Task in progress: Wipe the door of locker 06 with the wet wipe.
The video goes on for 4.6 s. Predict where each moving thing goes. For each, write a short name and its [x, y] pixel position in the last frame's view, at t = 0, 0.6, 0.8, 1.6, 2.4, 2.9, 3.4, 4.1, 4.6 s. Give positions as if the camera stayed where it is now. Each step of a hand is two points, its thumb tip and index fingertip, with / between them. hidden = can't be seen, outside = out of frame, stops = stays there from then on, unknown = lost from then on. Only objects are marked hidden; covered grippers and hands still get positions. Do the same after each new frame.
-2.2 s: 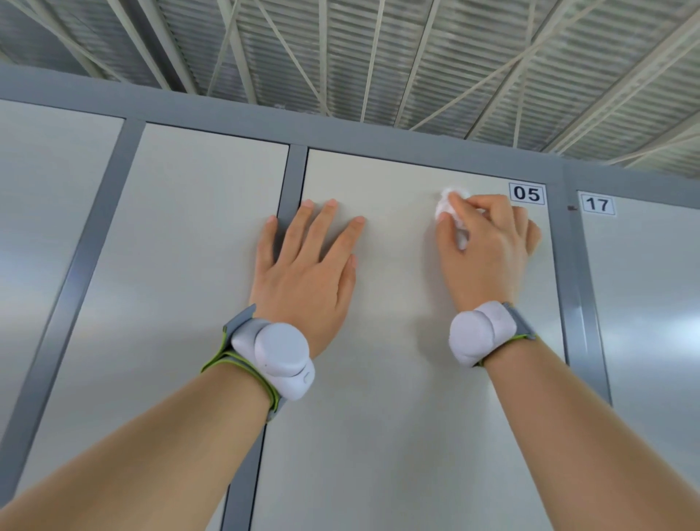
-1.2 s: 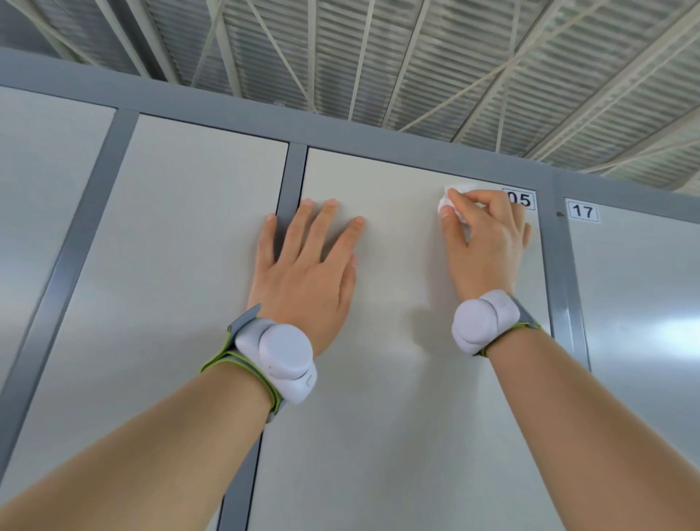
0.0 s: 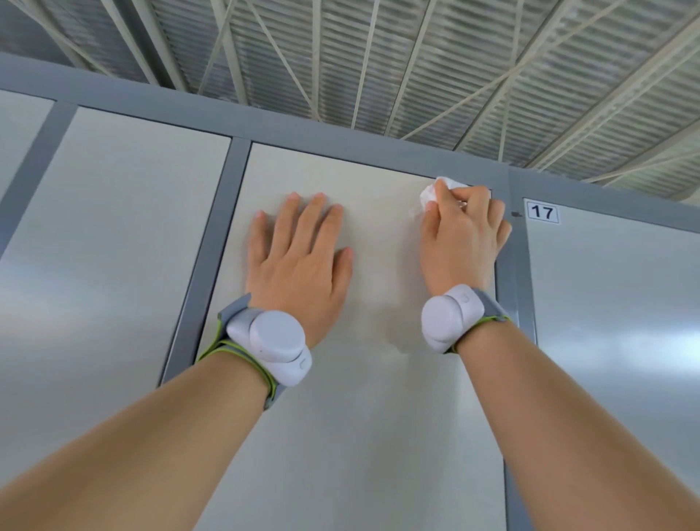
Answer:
white wet wipe: [437, 194] [439, 204] [404, 207] [437, 218] [464, 212] [434, 193] [469, 207] [479, 237] [462, 238]
left hand: [340, 248]/[328, 211] [341, 248]/[328, 210] [342, 248]/[329, 210] [341, 251]/[345, 216] [339, 251]/[344, 217] [340, 250]/[345, 217] [340, 251]/[345, 217] [340, 250]/[345, 216] [329, 274]/[336, 235]
right hand: [437, 206]/[443, 182] [437, 218]/[441, 195] [404, 223]/[405, 199] [435, 234]/[437, 210] [461, 219]/[466, 203] [435, 201]/[433, 191] [464, 222]/[470, 206] [478, 252]/[487, 236] [464, 253]/[469, 234]

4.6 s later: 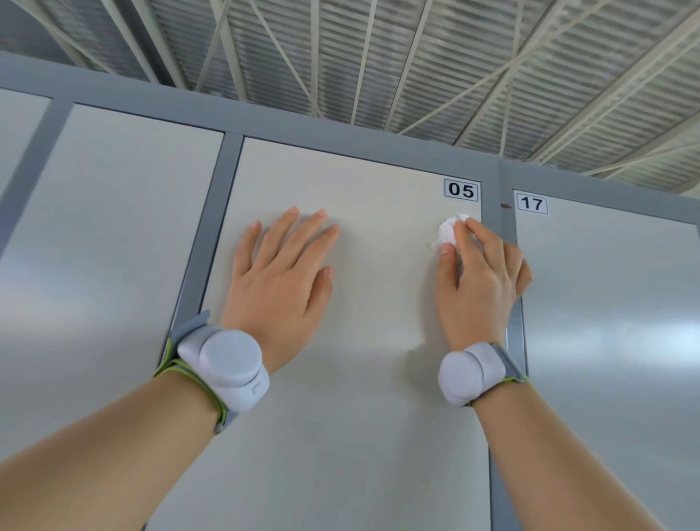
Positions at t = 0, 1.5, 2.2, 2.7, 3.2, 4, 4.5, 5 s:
white wet wipe: [452, 230] [419, 263] [418, 237] [409, 231] [369, 249] [379, 237] [385, 232] [374, 226]
left hand: [320, 265]/[327, 228] [317, 275]/[318, 236] [317, 274]/[319, 235] [315, 274]/[318, 236] [317, 274]/[318, 237] [307, 283]/[316, 245] [233, 282]/[244, 239] [231, 281]/[242, 238]
right hand: [453, 245]/[458, 225] [426, 279]/[420, 260] [422, 254]/[418, 235] [413, 248]/[408, 228] [377, 266]/[368, 246] [384, 254]/[376, 235] [388, 249]/[382, 228] [376, 244]/[371, 224]

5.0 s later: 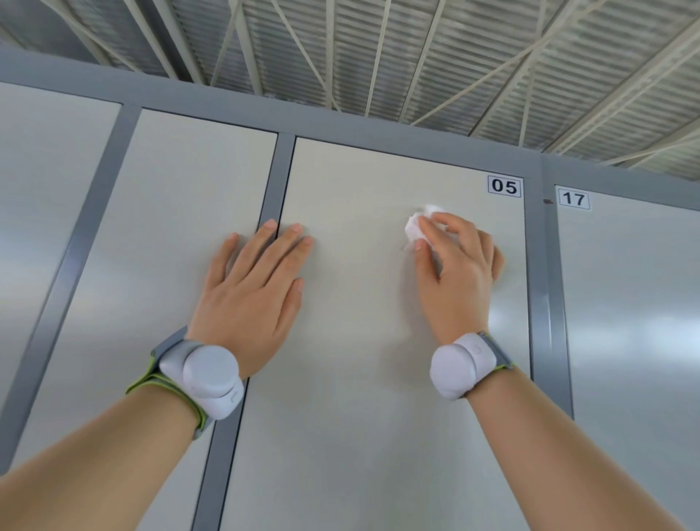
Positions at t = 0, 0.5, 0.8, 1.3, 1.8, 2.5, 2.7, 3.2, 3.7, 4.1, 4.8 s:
white wet wipe: [422, 224] [374, 237] [404, 225] [422, 230] [409, 248] [386, 247] [386, 251] [370, 261] [345, 224] [336, 264] [306, 280]
left hand: [291, 276]/[298, 236] [293, 276]/[299, 238] [294, 277]/[303, 240] [387, 250]/[395, 239] [392, 258]/[397, 246] [373, 263]/[382, 242] [373, 267]/[382, 245] [357, 281]/[367, 259] [334, 245]/[341, 221] [320, 289]/[331, 260] [293, 313]/[301, 277]
right hand: [424, 242]/[418, 222] [386, 255]/[373, 232] [405, 241]/[409, 230] [415, 249]/[434, 221] [459, 273]/[459, 246] stops

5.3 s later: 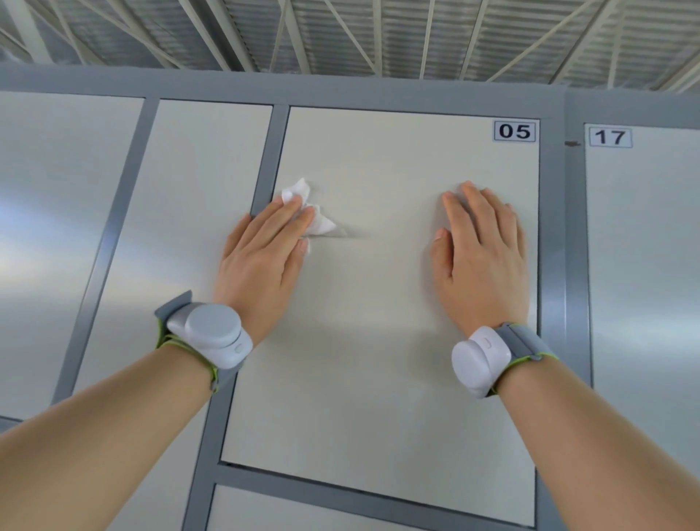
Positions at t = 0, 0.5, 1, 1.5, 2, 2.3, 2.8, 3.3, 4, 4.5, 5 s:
white wet wipe: [306, 209] [318, 263] [326, 242] [329, 238] [353, 275] [346, 240] [366, 289] [351, 222] [379, 281] [378, 250] [389, 268]
left hand: [295, 239]/[304, 208] [301, 290]/[320, 259] [307, 271]/[328, 240] [311, 265]/[332, 236] [325, 303]/[354, 273] [324, 268]/[350, 238] [337, 313]/[368, 286] [333, 248]/[356, 219] [349, 303]/[382, 277] [353, 276]/[379, 249] [360, 290]/[387, 266]
right hand: [454, 225]/[460, 194] [453, 228]/[459, 194] [454, 226]/[460, 195] [463, 261]/[462, 225] [470, 278]/[468, 242] [472, 278]/[469, 241] [473, 279]/[469, 243] [473, 277]/[470, 241] [474, 279]/[470, 243] [473, 279]/[471, 244] [480, 283]/[477, 248]

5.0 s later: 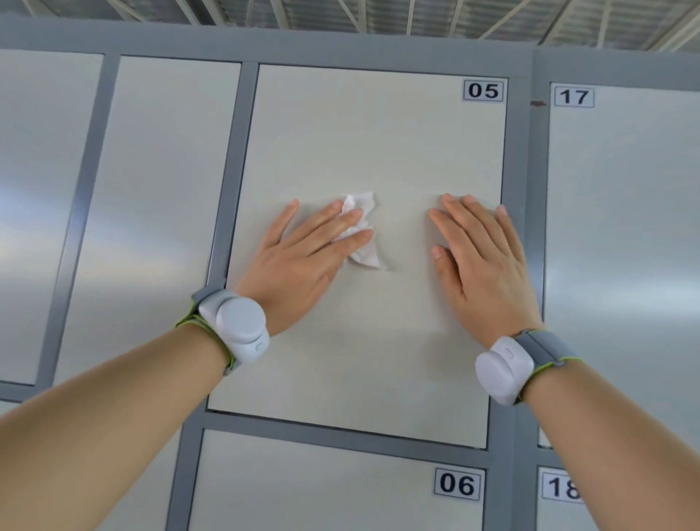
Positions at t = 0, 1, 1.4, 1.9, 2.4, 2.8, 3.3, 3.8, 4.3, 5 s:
white wet wipe: [361, 229] [381, 229] [391, 236] [384, 239] [400, 226] [403, 252] [449, 213] [450, 221] [443, 281] [457, 283]
left hand: [333, 249]/[360, 227] [352, 252]/[382, 227] [363, 257]/[392, 235] [339, 263]/[359, 239] [320, 255]/[326, 219] [337, 261]/[331, 222] stops
right hand: [445, 241]/[444, 208] [494, 256]/[477, 215] [494, 256]/[477, 215] [432, 240]/[436, 216] [414, 244]/[397, 225] [404, 263]/[407, 252] [453, 223]/[450, 207] [456, 236]/[452, 217] [445, 299]/[440, 279] [462, 299]/[457, 281]

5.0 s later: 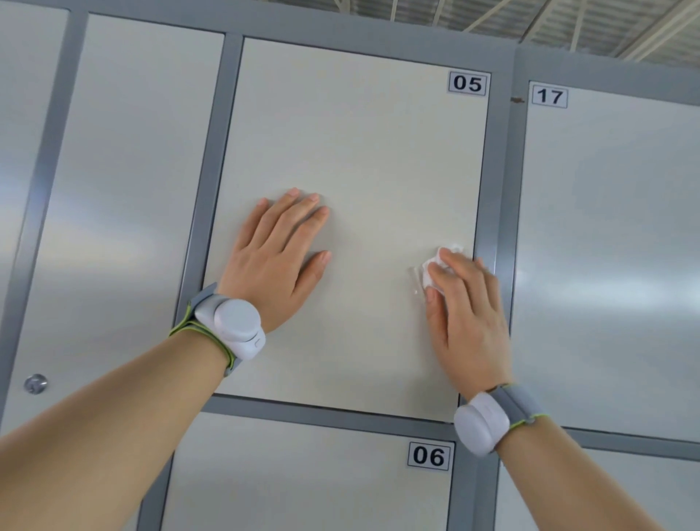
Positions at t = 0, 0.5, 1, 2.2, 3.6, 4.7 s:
white wet wipe: [436, 269] [440, 245] [398, 276] [398, 261] [344, 281] [348, 260]
left hand: [320, 243]/[314, 204] [321, 244]/[313, 203] [320, 244]/[314, 205] [263, 267]/[263, 222] [256, 269]/[258, 228] [256, 271]/[258, 230]
right hand: [440, 285]/[436, 268] [445, 262]/[440, 243] [398, 297]/[391, 279] [398, 284]/[391, 266] [346, 306]/[338, 287] [355, 242]/[354, 229]

